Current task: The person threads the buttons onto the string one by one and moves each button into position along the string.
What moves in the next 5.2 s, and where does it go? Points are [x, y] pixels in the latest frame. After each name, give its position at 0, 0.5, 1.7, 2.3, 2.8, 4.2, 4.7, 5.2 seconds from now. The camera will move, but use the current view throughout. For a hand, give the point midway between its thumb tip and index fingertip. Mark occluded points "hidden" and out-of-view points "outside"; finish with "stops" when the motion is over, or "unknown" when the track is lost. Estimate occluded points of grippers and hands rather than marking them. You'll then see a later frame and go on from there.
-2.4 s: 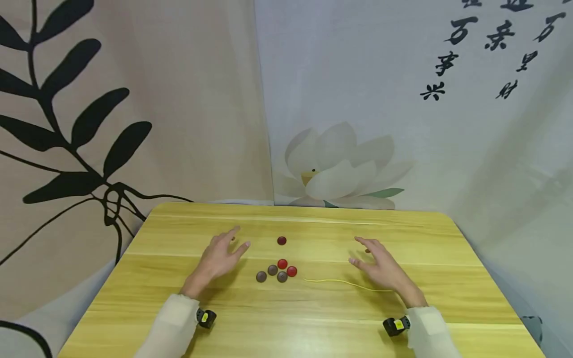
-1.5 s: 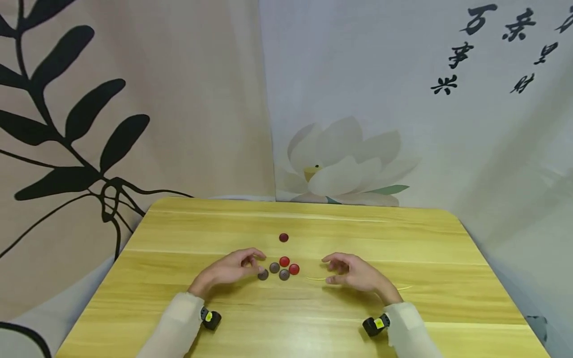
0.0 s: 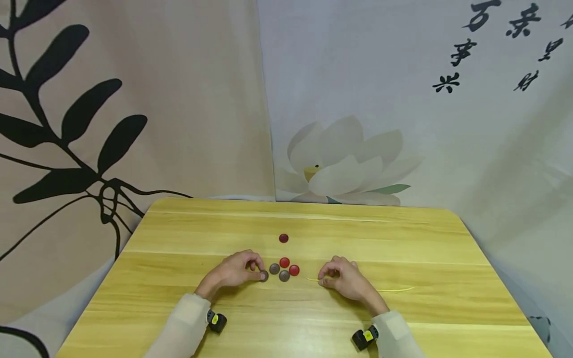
gray button: [264, 276] [264, 276] [263, 265] [271, 258] [278, 257] [301, 256] [304, 257] [307, 257]
yellow string: [329, 279] [325, 281] [337, 280] [341, 281] [339, 279] [338, 280] [334, 280] [333, 279]
left hand: [259, 274] [258, 276] [256, 263] [261, 257] [270, 258] [292, 257] [296, 258] [298, 259]
right hand: [313, 281] [316, 278] [317, 269] [321, 265] [322, 263] [317, 261] stops

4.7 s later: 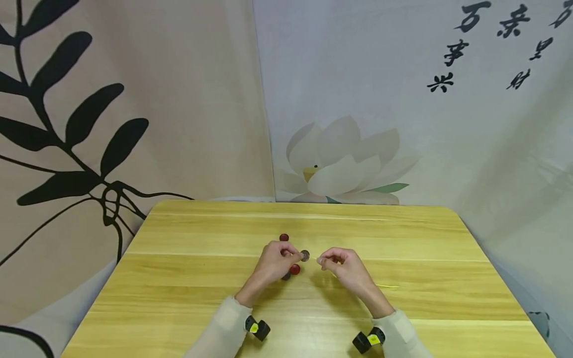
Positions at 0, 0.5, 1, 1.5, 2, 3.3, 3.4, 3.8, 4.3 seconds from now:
yellow string: [334, 276] [333, 276] [333, 275] [332, 275] [332, 275] [328, 275] [323, 264] stops

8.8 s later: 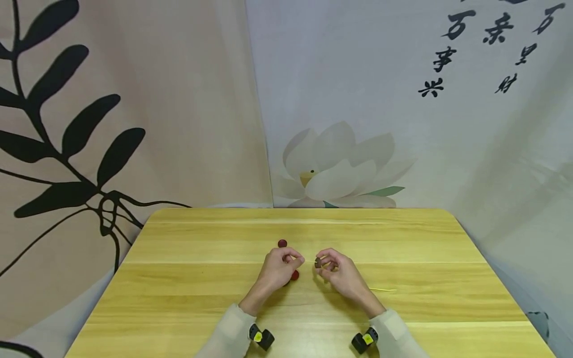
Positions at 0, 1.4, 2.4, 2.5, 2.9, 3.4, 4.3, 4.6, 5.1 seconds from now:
gray button: [318, 263] [331, 263] [345, 263] [348, 263] [352, 264] stops
yellow string: [324, 265] [322, 262] [336, 262] [337, 262] [342, 263] stops
right hand: [312, 265] [324, 266] [338, 265] [340, 265] [345, 265] stops

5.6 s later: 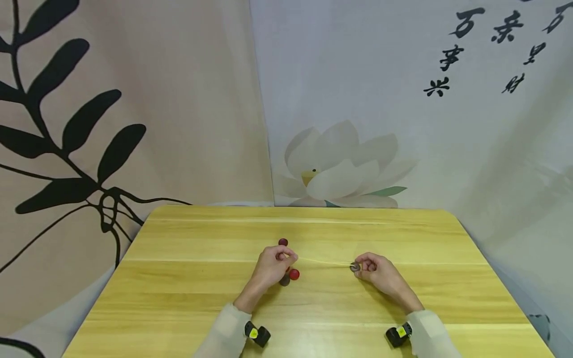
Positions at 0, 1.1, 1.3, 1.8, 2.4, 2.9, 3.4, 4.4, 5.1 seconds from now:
yellow string: [346, 266] [340, 264] [335, 263] [324, 258] [363, 274] stops
left hand: [291, 257] [293, 256] [294, 256] [294, 256] [296, 256] [295, 256] [295, 256] [295, 256] [277, 253]
right hand: [350, 267] [337, 255] [327, 254] [307, 253] [299, 257] stops

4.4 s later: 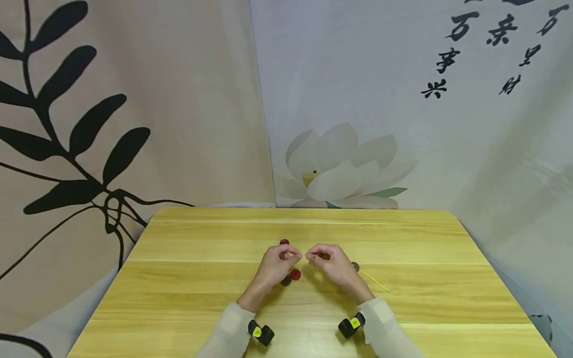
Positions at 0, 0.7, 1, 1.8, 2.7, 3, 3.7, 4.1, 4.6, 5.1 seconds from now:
gray button: hidden [275, 273] [275, 273] [275, 273] [276, 274] [276, 273] [276, 270] [276, 268] [275, 263] [275, 260]
left hand: [296, 256] [279, 254] [272, 260] [271, 268] [272, 271] [272, 271] [269, 271] [269, 267] [266, 262] [267, 260]

